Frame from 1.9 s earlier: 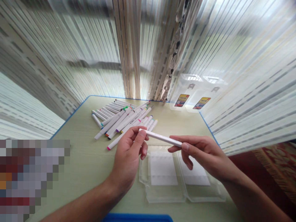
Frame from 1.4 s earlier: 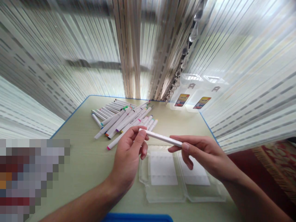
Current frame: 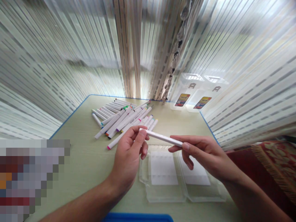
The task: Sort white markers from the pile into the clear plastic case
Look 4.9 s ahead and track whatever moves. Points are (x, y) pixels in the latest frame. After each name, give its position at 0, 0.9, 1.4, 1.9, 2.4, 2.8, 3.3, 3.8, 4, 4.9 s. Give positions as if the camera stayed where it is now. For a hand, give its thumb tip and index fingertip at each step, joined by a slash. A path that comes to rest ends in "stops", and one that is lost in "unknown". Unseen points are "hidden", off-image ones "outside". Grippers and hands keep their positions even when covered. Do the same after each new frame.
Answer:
white marker with pale grey-blue end: (161, 137) (161, 137) (161, 137) (161, 137) (161, 137) (161, 136) (162, 137) (168, 148) (170, 156) (166, 142)
left hand: (148, 129)/(147, 130) (148, 129)/(147, 130) (148, 129)/(147, 130) (148, 129)/(147, 130) (147, 129)/(147, 130) (147, 129)/(147, 129) (149, 129)/(148, 130) (170, 153)/(166, 147) (173, 163)/(171, 158) (163, 142)/(159, 138)
right hand: (182, 144)/(169, 137) (182, 144)/(169, 137) (182, 144)/(169, 137) (181, 144)/(169, 137) (182, 144)/(170, 137) (181, 144)/(170, 137) (180, 142)/(168, 137) (171, 155)/(171, 156) (167, 161)/(171, 163) (181, 146)/(173, 153)

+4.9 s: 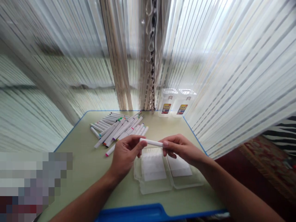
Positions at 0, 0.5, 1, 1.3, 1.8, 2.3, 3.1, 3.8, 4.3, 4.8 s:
white marker with pale grey-blue end: (152, 142) (153, 138) (151, 140) (152, 145) (160, 157) (158, 154) (145, 142) stops
left hand: (149, 142)/(147, 140) (142, 135)/(141, 135) (142, 139)/(146, 138) (142, 146)/(149, 142) (155, 159)/(159, 157) (154, 156)/(154, 153) (132, 139)/(133, 136) stops
right hand: (162, 143)/(159, 151) (166, 138)/(158, 137) (162, 141)/(157, 141) (158, 147)/(156, 148) (153, 161)/(164, 165) (153, 156)/(156, 160) (157, 150)/(155, 148) stops

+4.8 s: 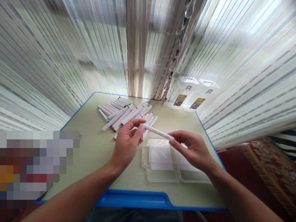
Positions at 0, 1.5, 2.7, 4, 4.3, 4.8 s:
white marker with pale grey-blue end: (158, 132) (167, 154) (160, 144) (159, 147) stops
left hand: (146, 126)/(146, 123) (165, 160)/(170, 150) (155, 147)/(158, 136) (155, 149)/(154, 139) (155, 149)/(154, 140) (153, 149)/(156, 141)
right hand: (169, 141)/(166, 138) (164, 149)/(161, 146) (163, 153)/(160, 150) (162, 158)/(160, 157) stops

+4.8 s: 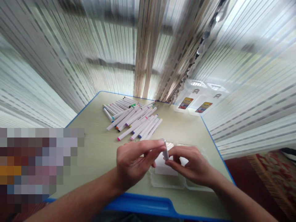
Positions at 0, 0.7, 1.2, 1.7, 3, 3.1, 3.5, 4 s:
white marker with pale grey-blue end: (165, 151) (162, 142) (179, 147) (179, 161) (177, 166) (177, 166) (179, 157) (180, 145)
left hand: (160, 152)/(165, 145) (154, 135)/(151, 129) (164, 147)/(167, 145) (168, 154)/(172, 155) (166, 155)/(172, 156) (166, 155)/(172, 156) (166, 154)/(170, 152) (167, 144)/(164, 143)
right hand: (168, 164)/(166, 162) (172, 155)/(168, 152) (187, 155)/(190, 147) (184, 168)/(183, 158) (180, 174)/(179, 164) (180, 174)/(179, 165) (184, 167)/(187, 158) (192, 152)/(199, 147)

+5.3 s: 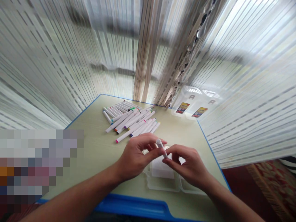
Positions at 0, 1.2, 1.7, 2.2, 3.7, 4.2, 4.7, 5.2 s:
white marker with pale grey-blue end: (162, 149) (162, 154) (165, 157) (164, 158) (158, 160) (155, 161) (155, 162) (154, 166)
left hand: (165, 150)/(166, 145) (166, 145)/(161, 146) (171, 159)/(170, 156) (167, 155)/(166, 148) (153, 196)/(158, 186) (152, 190)/(159, 183) (152, 190)/(157, 184) (152, 189)/(156, 174)
right hand: (164, 160)/(163, 157) (167, 162)/(163, 151) (164, 165)/(162, 153) (164, 166)/(162, 155) (152, 163)/(158, 161) (149, 161)/(155, 165) (147, 163)/(157, 165) (153, 160)/(155, 147)

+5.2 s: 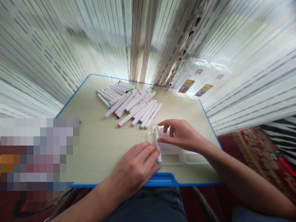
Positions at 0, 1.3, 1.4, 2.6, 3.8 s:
white marker with blue cap: (104, 101) (104, 101) (104, 101) (104, 101) (82, 74)
left hand: (160, 165)/(162, 153) (159, 164)/(161, 155) (159, 164)/(161, 156) (160, 170)/(162, 155) (145, 154)/(148, 156)
right hand: (158, 140)/(158, 128) (158, 143)/(155, 129) (158, 143)/(155, 129) (158, 133)/(156, 123) (76, 73)/(88, 87)

